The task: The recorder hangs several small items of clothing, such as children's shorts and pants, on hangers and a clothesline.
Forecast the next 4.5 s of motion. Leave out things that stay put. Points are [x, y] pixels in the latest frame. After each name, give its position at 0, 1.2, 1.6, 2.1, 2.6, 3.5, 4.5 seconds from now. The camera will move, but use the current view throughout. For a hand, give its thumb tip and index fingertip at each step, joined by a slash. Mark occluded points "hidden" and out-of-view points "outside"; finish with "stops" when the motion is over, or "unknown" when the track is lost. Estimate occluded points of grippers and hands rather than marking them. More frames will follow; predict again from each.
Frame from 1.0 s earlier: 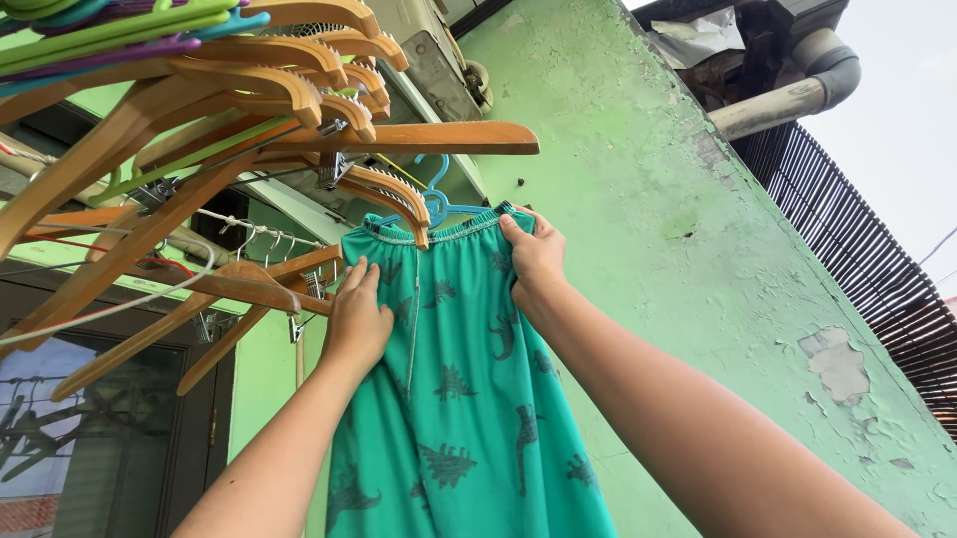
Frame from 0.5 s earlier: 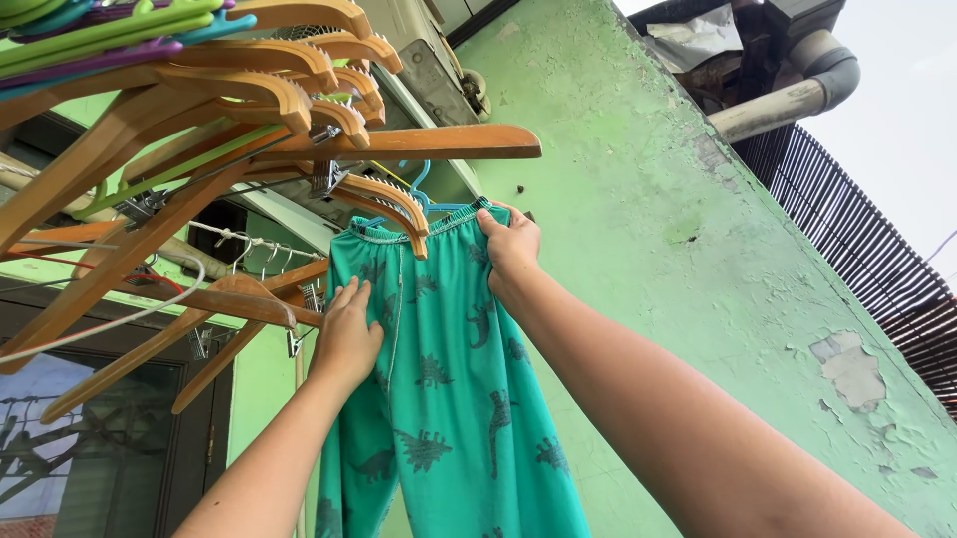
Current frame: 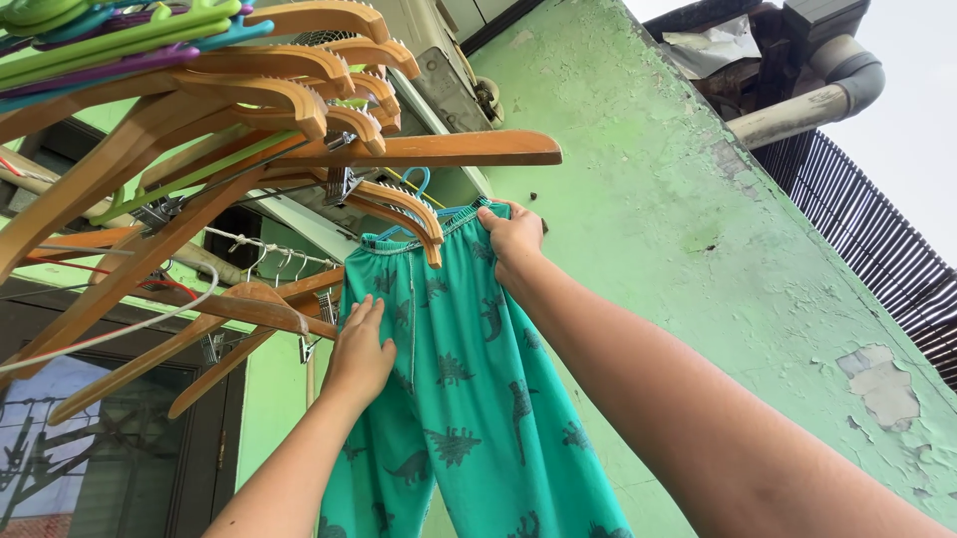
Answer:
green dinosaur-print pants: [452, 374] [444, 374] [469, 373] [472, 358] [461, 359] [411, 409] [411, 409]
blue plastic hanger: [422, 208] [429, 205] [445, 215] [432, 203] [421, 209] [375, 205] hidden
left hand: [388, 344]/[378, 300] [394, 351]/[384, 309] [396, 348]/[381, 304] [396, 340]/[383, 292] [406, 341]/[392, 292] [392, 441]/[374, 377] outside
right hand: [480, 208]/[483, 199] [484, 209]/[491, 203] [492, 208]/[497, 200] [486, 193]/[493, 185] [463, 195]/[469, 184] [483, 381]/[480, 328] outside

